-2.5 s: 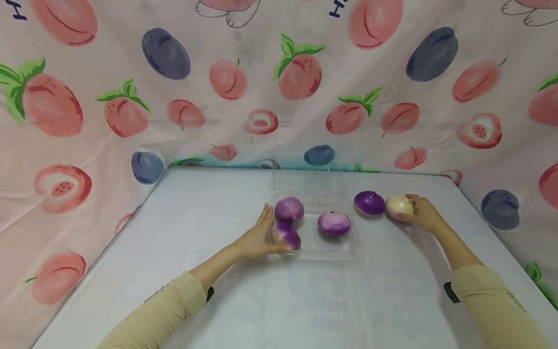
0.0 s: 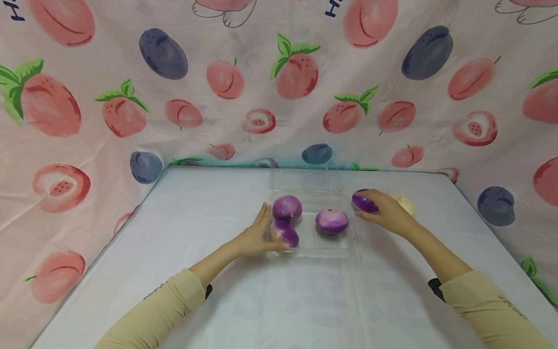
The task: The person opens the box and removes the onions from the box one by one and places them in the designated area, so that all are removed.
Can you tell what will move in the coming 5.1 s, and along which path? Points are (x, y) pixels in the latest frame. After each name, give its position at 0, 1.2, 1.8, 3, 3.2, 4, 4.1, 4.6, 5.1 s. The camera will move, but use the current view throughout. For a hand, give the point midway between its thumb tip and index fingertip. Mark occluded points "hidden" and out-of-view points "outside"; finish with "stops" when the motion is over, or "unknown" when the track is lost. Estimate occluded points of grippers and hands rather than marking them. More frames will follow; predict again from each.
dark purple onion with a pale patch: (331, 221) (331, 222) (330, 223) (340, 225) (344, 223) (366, 221) (369, 221) (387, 217) (407, 210)
right hand: (357, 204) (327, 222) (327, 224) (335, 227) (339, 228) (366, 225) (369, 223) (386, 217) (408, 210)

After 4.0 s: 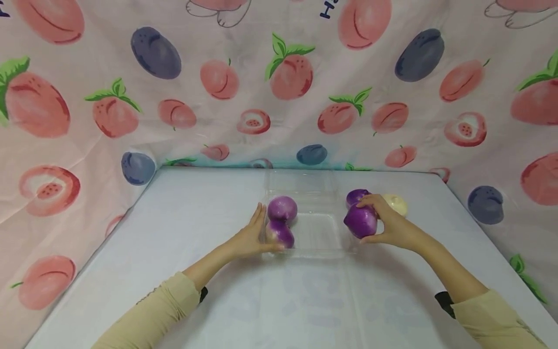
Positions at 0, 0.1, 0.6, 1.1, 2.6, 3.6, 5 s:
dark purple onion with a pale patch: (361, 221) (364, 221) (382, 216) (401, 210) (425, 204) (421, 206) (420, 205)
right hand: (361, 225) (364, 223) (381, 217) (402, 210) (429, 203) (425, 203) (413, 187)

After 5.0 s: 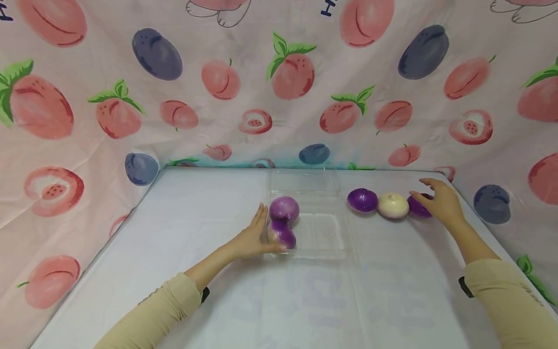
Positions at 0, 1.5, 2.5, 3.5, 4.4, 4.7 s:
light purple onion: (284, 209) (284, 209) (285, 210) (287, 211) (306, 211) (313, 213)
right hand: (417, 186) (322, 199) (293, 209) (288, 213) (308, 212) (314, 214)

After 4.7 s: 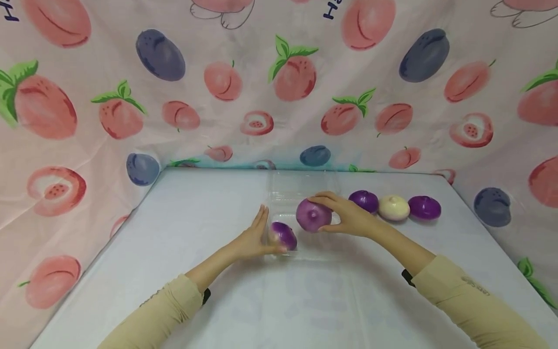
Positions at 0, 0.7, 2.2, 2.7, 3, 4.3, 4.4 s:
light purple onion: (314, 214) (336, 216) (377, 222) (372, 231) (373, 232) (374, 227) (374, 227)
right hand: (315, 215) (341, 216) (381, 221) (377, 226) (378, 226) (369, 220) (365, 220)

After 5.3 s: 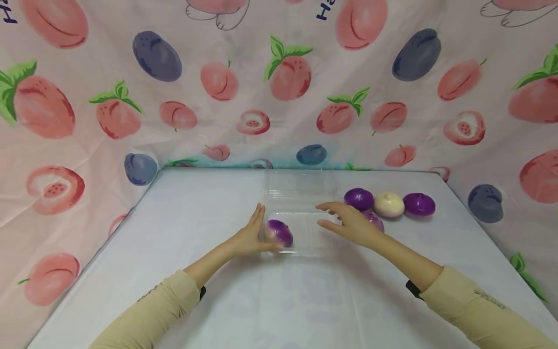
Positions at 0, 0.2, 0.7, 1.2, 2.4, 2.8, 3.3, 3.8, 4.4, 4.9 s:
half purple, half white onion: (279, 234) (279, 234) (279, 234) (279, 234) (279, 233) (283, 232) (292, 230) (299, 229) (311, 224) (330, 221)
right hand: (319, 215) (310, 220) (293, 234) (281, 231) (275, 231) (279, 227) (288, 225) (300, 223) (313, 218) (332, 216)

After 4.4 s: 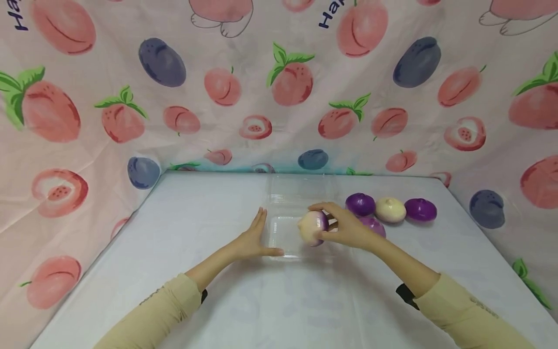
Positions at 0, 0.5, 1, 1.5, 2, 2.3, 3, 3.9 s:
half purple, half white onion: (313, 228) (332, 225) (353, 225) (375, 224) (389, 221) (395, 224) (407, 226) (403, 232)
right hand: (315, 222) (333, 220) (355, 222) (376, 219) (392, 222) (400, 224) (411, 225) (407, 232)

